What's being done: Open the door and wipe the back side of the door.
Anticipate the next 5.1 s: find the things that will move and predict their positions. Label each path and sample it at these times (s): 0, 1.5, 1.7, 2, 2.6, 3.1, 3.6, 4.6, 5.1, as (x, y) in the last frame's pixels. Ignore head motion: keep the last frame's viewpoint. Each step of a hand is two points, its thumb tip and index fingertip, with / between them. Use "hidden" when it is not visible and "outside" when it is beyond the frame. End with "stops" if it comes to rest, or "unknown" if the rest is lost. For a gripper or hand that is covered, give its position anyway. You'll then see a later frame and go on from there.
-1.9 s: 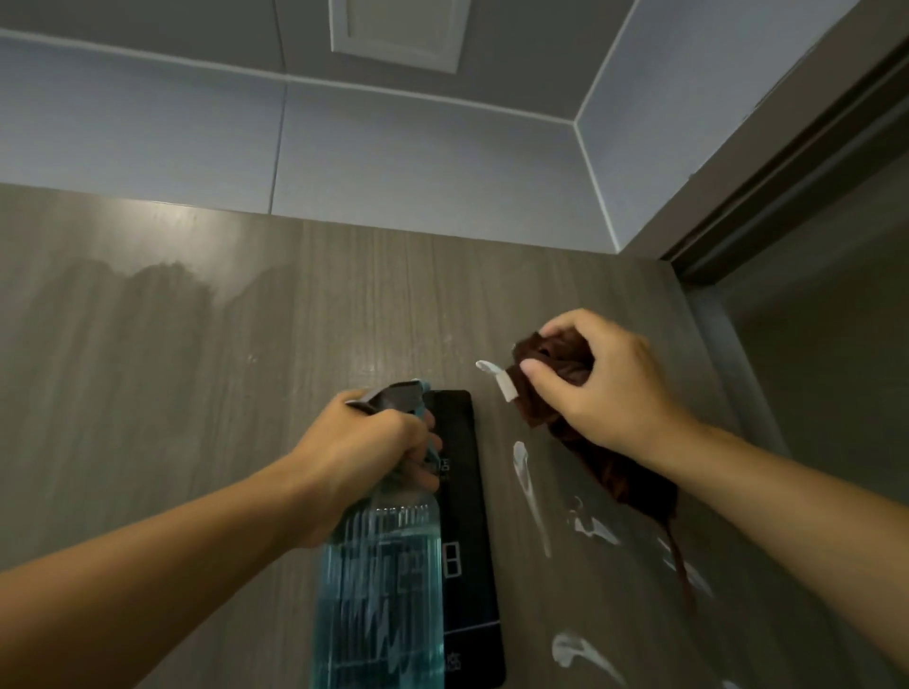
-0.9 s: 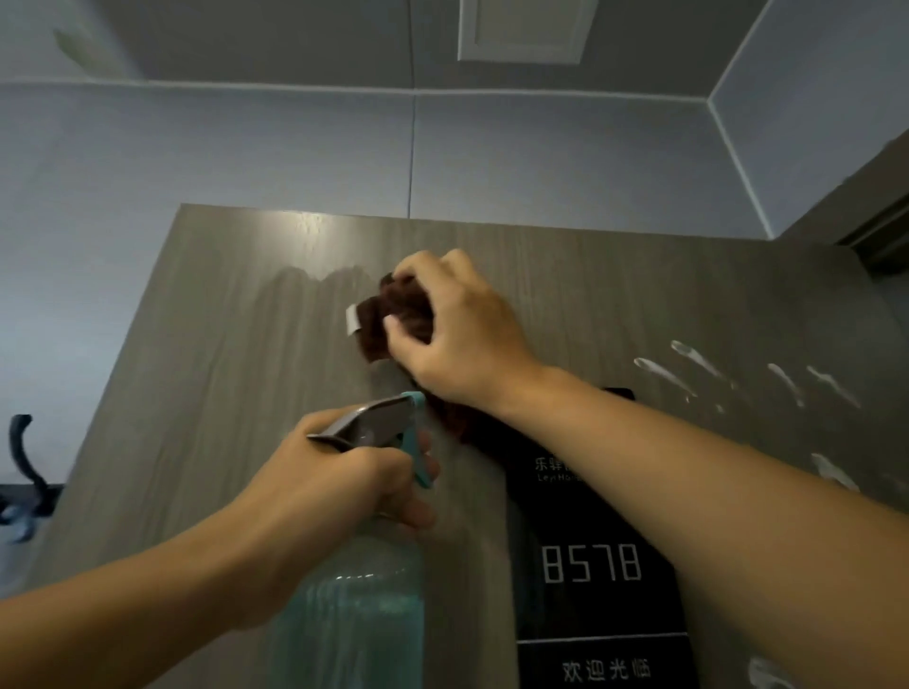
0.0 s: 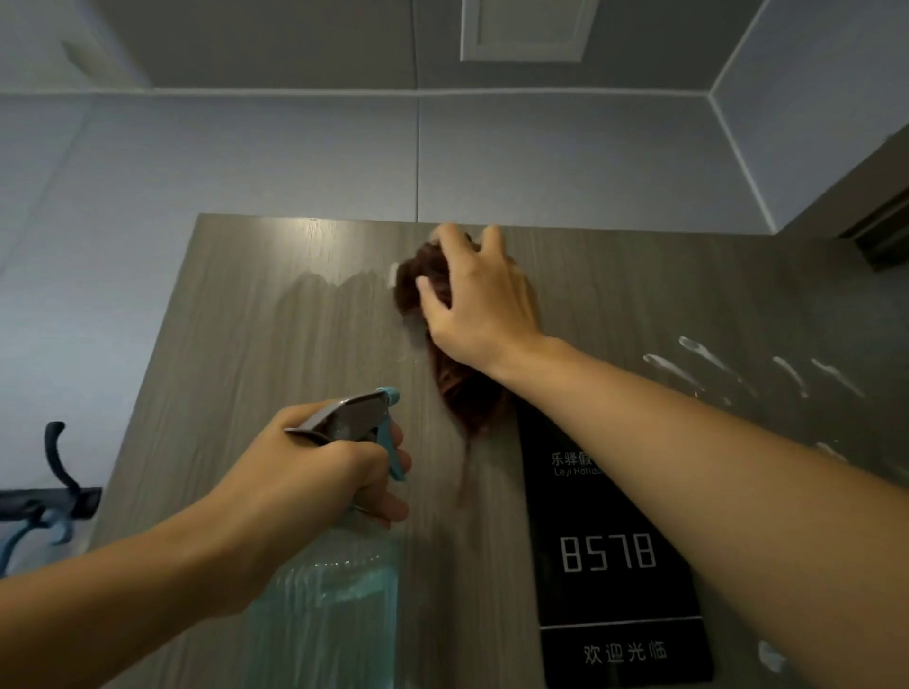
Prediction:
teal spray bottle: (330, 572) hidden (325, 619) (291, 621) (338, 614) (391, 602) (559, 573) (582, 524) (597, 532)
dark brown cloth: (440, 313) (456, 414) (449, 380) (403, 283) (561, 298) (512, 355) (734, 316) (656, 299) (709, 419)
right hand: (418, 281)/(435, 247) (437, 422)/(425, 375) (430, 382)/(439, 338) (381, 299)/(403, 254) (549, 315)/(548, 279) (505, 380)/(493, 340) (715, 342)/(726, 282) (639, 314)/(648, 273) (691, 437)/(680, 400)

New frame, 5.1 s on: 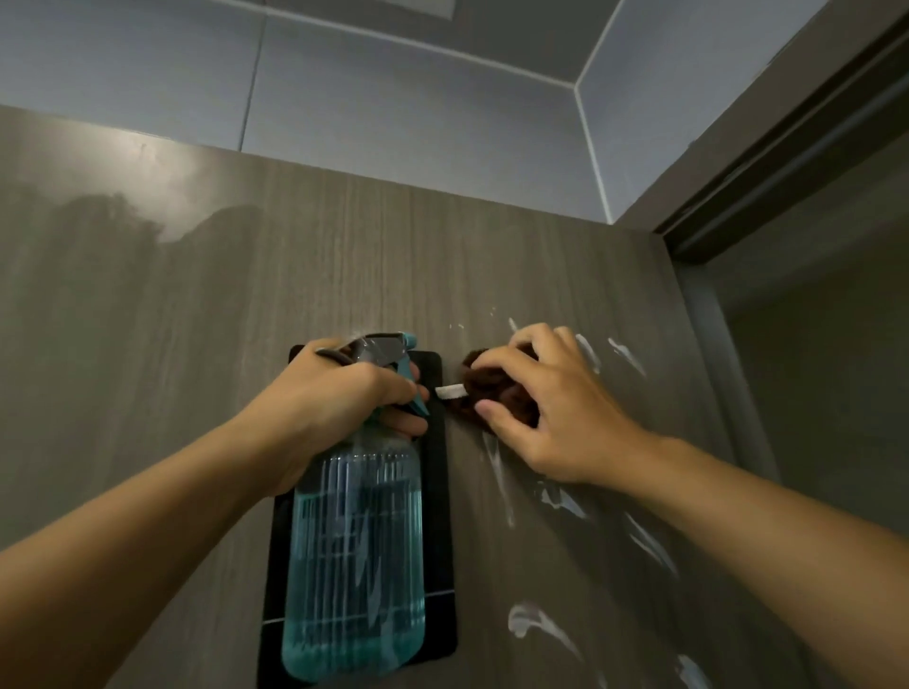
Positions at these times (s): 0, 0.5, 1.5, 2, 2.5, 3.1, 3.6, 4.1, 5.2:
teal spray bottle: (359, 509) (363, 505) (357, 501) (360, 500) (360, 502) (357, 498) (357, 499) (366, 500) (578, 482)
dark brown cloth: (497, 389) (455, 307) (507, 444) (499, 526) (502, 495) (514, 522) (537, 499) (559, 437) (666, 328)
left hand: (410, 396)/(414, 385) (407, 395)/(417, 391) (409, 392)/(414, 383) (410, 394)/(419, 386) (410, 394)/(419, 389) (409, 395)/(416, 387) (410, 396)/(418, 386) (498, 397)/(429, 379) (635, 381)/(619, 393)
right hand: (477, 407)/(475, 369) (444, 284)/(451, 274) (496, 469)/(488, 427) (485, 546)/(487, 509) (484, 499)/(500, 467) (499, 523)/(514, 490) (520, 502)/(533, 476) (547, 428)/(566, 415) (659, 315)/(670, 313)

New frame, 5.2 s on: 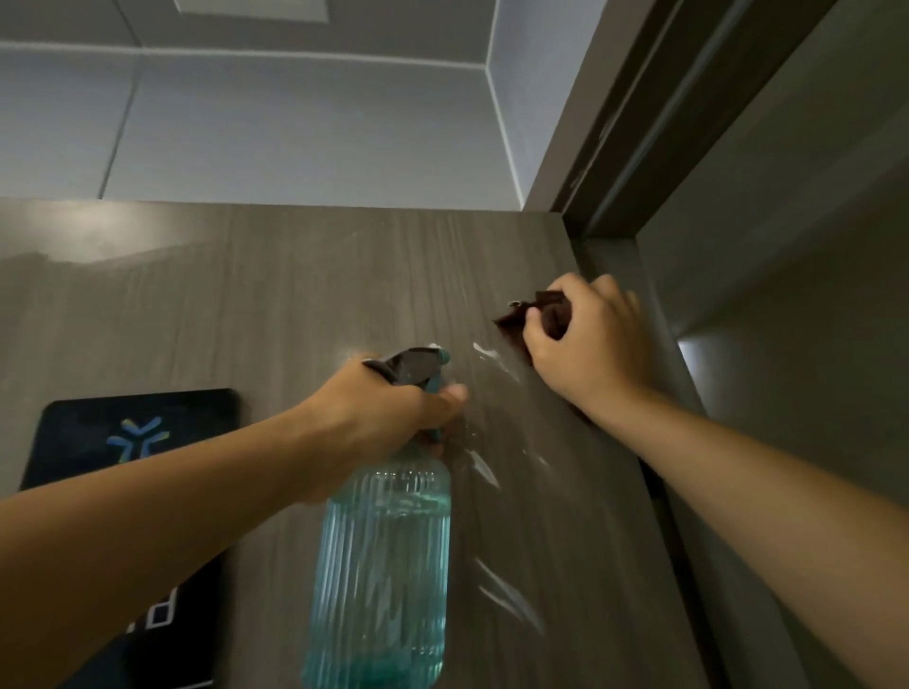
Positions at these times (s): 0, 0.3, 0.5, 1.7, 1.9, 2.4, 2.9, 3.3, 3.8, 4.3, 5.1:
teal spray bottle: (388, 528) (284, 512) (182, 523) (197, 562) (199, 561) (199, 557) (196, 559) (203, 551) (206, 543) stops
dark brown cloth: (545, 321) (489, 288) (470, 327) (443, 340) (455, 438) (466, 476) (459, 360) (475, 534) (487, 662) (475, 612) (480, 557)
left hand: (466, 395)/(454, 411) (390, 385)/(388, 370) (285, 346)/(299, 343) (292, 430)/(303, 437) (290, 426)/(301, 440) (289, 424)/(301, 427) stops
right hand: (532, 308)/(550, 303) (476, 275)/(494, 263) (452, 322)/(472, 303) (419, 333)/(435, 322) (429, 440)/(440, 417) (447, 468)/(461, 444) (438, 341)/(458, 331) (453, 524)/(472, 498) (461, 653)/(488, 623) (454, 594)/(488, 581) (487, 594)/(471, 500)

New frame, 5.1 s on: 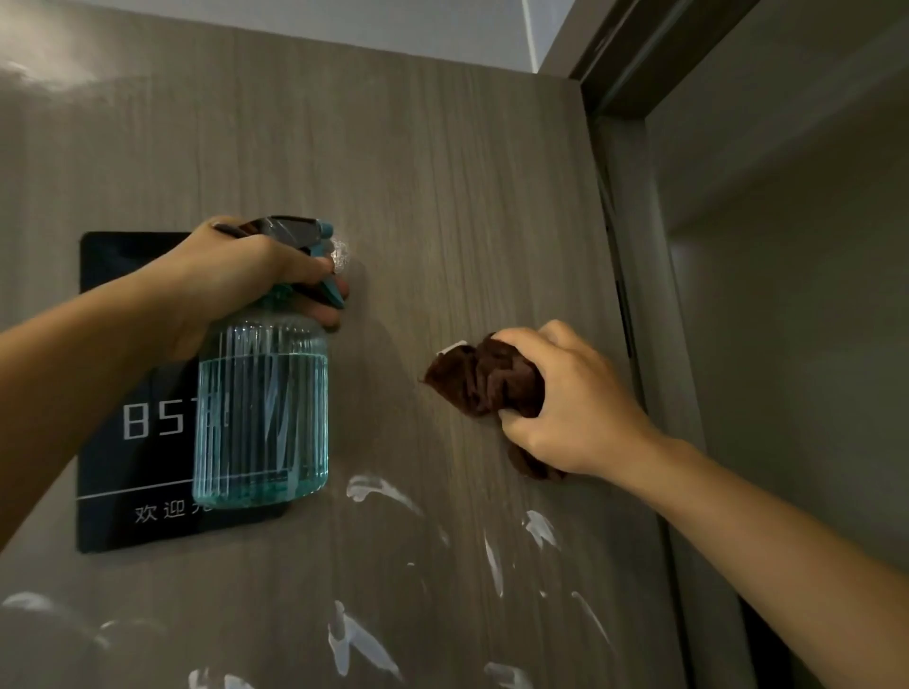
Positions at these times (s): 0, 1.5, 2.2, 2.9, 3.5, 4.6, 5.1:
teal spray bottle: (266, 367) (264, 370) (267, 368) (218, 407) (218, 420) stops
dark brown cloth: (493, 386) (517, 298) (508, 392) (396, 410) (391, 434) (411, 395) (466, 403)
left hand: (329, 268)/(333, 273) (342, 269)/(340, 275) (329, 275)/(334, 280) (299, 301)/(312, 302) (289, 313)/(302, 310) (289, 313)/(301, 314) (289, 314)/(303, 318)
right hand: (497, 413)/(488, 343) (500, 291)/(530, 263) (488, 393)/(509, 349) (371, 409)/(392, 375) (361, 447)/(375, 389) (385, 394)/(409, 369) (443, 400)/(462, 369)

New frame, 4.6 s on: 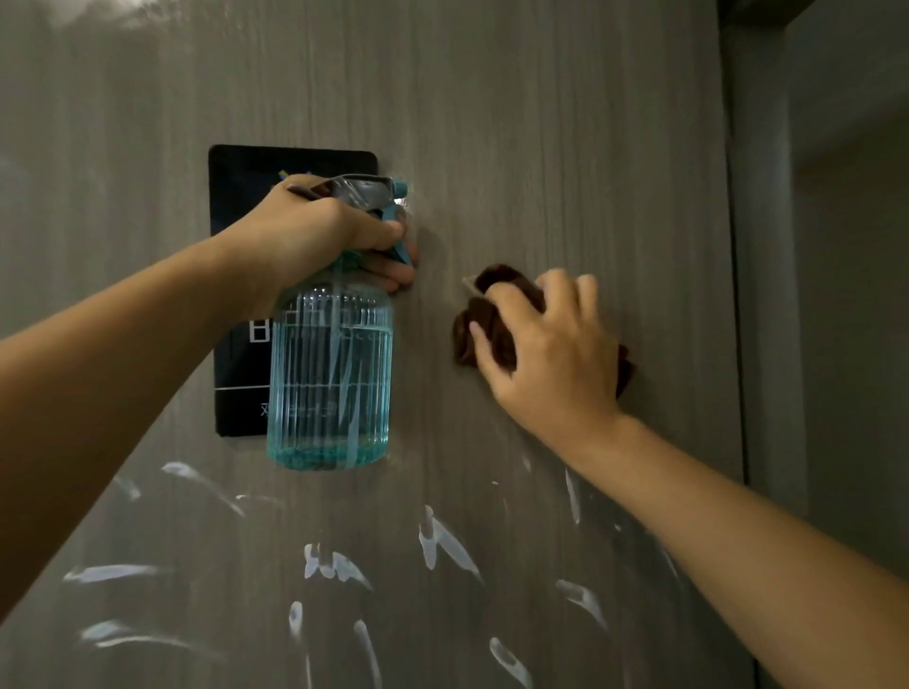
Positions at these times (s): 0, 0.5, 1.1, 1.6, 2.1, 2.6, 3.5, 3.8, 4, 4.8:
teal spray bottle: (334, 330) (333, 330) (396, 410) (605, 661) (621, 664) outside outside outside outside outside
dark brown cloth: (504, 324) (558, 337) (625, 324) (641, 332) (643, 343) (663, 357) (600, 447) (577, 405) (549, 465) (541, 485)
left hand: (397, 232)/(406, 235) (397, 232)/(407, 238) (474, 309)/(459, 299) (621, 515)/(608, 549) (634, 533)/(614, 560) (624, 560)/(607, 565) (548, 598)/(541, 594) (546, 587)/(531, 591) (520, 598)/(503, 594) (487, 637)/(470, 584)
right hand: (480, 321)/(503, 299) (535, 331)/(555, 304) (628, 343)/(635, 286) (638, 345)/(651, 295) (643, 352)/(647, 301) (656, 354)/(652, 326) (584, 485)/(573, 419) (557, 444)/(536, 391) (555, 489)/(518, 449) (538, 519)/(498, 481)

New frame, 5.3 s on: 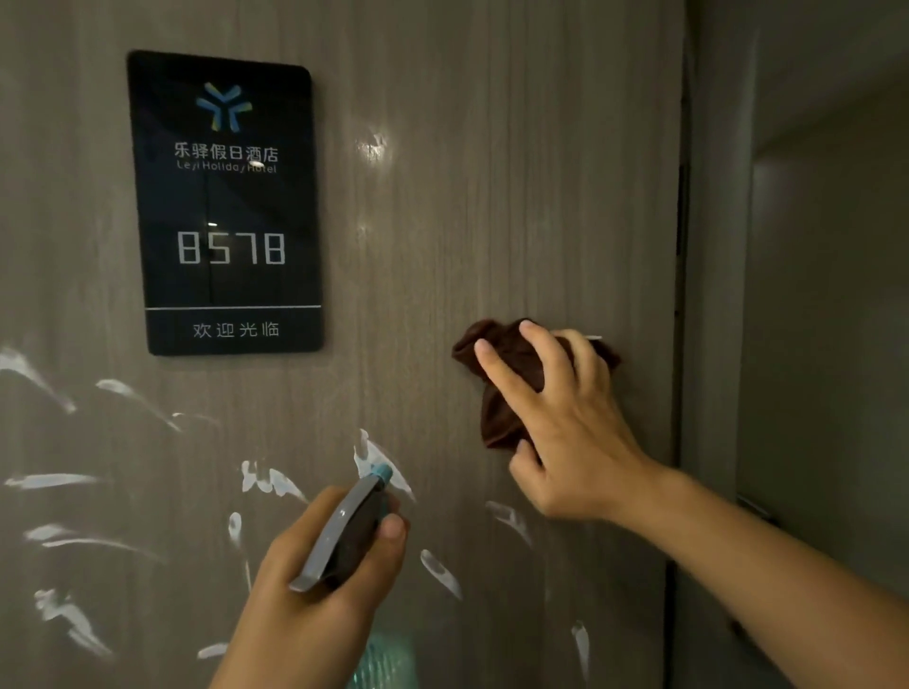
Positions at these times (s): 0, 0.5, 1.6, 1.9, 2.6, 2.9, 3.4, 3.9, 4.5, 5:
teal spray bottle: (362, 632) (462, 619) (564, 609) (569, 613) (457, 630) (444, 611) (437, 624) (429, 629) (462, 678) outside
dark brown cloth: (518, 372) (518, 398) (582, 455) (608, 467) (610, 427) (579, 322) (550, 317) (530, 420) (604, 531) (596, 455)
left hand: (409, 535)/(407, 506) (499, 489)/(493, 509) (532, 452)/(546, 439) (550, 451)/(554, 457) (472, 506)/(461, 493) (444, 498)/(438, 497) (446, 497)/(448, 486) (458, 488)/(452, 493) (478, 524)/(479, 527) (482, 603)/(470, 630)
right hand: (516, 445)/(494, 338) (513, 431)/(521, 343) (585, 438)/(568, 375) (602, 432)/(609, 373) (594, 429)/(619, 366) (557, 315)/(595, 272) (527, 318)/(554, 252) (505, 423)/(520, 371) (589, 545)/(594, 486) (585, 470)/(634, 404)

